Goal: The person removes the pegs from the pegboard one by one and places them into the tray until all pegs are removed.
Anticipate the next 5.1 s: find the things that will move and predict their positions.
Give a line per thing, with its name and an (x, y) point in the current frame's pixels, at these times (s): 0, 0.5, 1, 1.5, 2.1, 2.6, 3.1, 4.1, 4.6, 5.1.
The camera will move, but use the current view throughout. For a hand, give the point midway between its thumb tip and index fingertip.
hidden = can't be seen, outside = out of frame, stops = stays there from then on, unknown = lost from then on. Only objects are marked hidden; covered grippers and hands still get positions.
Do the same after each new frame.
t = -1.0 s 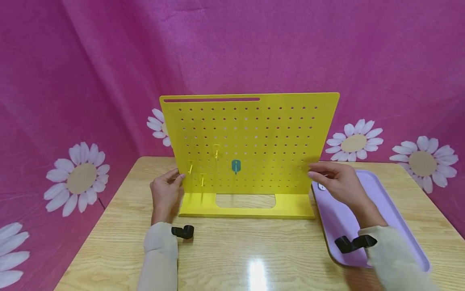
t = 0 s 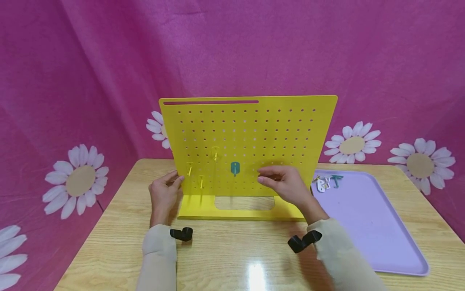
green peg hook: (235, 168) (235, 168) (235, 168) (236, 167) (261, 168) (294, 169) (326, 173) (335, 183) (331, 190) (333, 192)
right hand: (259, 175) (243, 176) (236, 175) (238, 176) (263, 177) (294, 179) (325, 182) (332, 186) (332, 182) (322, 173)

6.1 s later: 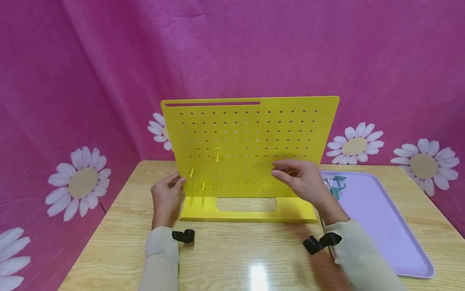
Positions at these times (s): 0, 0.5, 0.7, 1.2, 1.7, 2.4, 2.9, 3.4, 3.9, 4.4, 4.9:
yellow peg hook: (218, 155) (218, 155) (218, 155) (217, 155) (217, 154) (224, 156) (249, 160) (283, 163) (319, 166) (345, 172) (352, 180)
right hand: (273, 168) (246, 167) (235, 167) (220, 163) (218, 163) (228, 168) (253, 172) (287, 174) (321, 175) (346, 178) (352, 184)

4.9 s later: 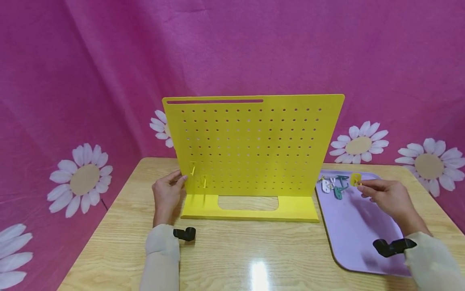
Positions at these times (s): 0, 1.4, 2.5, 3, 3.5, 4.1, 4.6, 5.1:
yellow peg hook: (356, 180) (359, 195) stops
right hand: (355, 183) (338, 173) (266, 181) (237, 185) (220, 187) (207, 189) stops

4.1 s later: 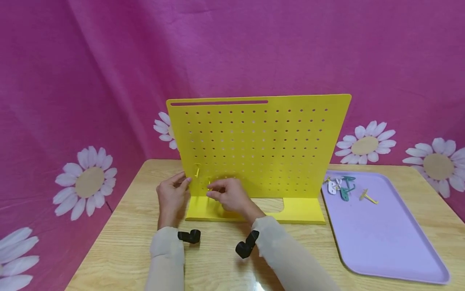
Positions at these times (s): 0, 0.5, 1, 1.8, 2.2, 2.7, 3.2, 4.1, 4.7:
yellow peg hook: (209, 184) (209, 183) (210, 182) (224, 178) (248, 178) (282, 180) (319, 183) (362, 185) (361, 187)
right hand: (211, 190) (211, 190) (212, 189) (227, 188) (250, 189) (284, 190) (320, 192) (359, 188) (358, 188)

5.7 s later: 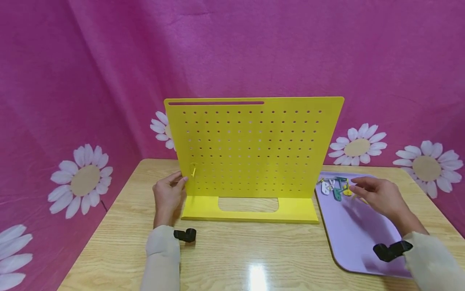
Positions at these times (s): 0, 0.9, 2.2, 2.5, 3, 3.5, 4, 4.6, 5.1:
yellow peg hook: (194, 171) (194, 171) (194, 171) (194, 171) (194, 171) (194, 169) (193, 168) (209, 168) (241, 173)
right hand: (347, 183) (301, 179) (223, 180) (210, 179) (197, 178) (193, 177) (195, 175) (210, 178) (242, 183)

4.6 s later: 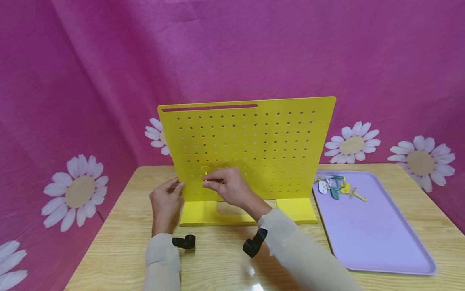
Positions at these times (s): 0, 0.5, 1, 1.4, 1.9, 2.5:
yellow peg hook: (206, 172) (238, 176) (272, 180) (301, 179) (331, 184) (344, 191)
right hand: (207, 182) (239, 186) (274, 190) (301, 188) (329, 189) (342, 195)

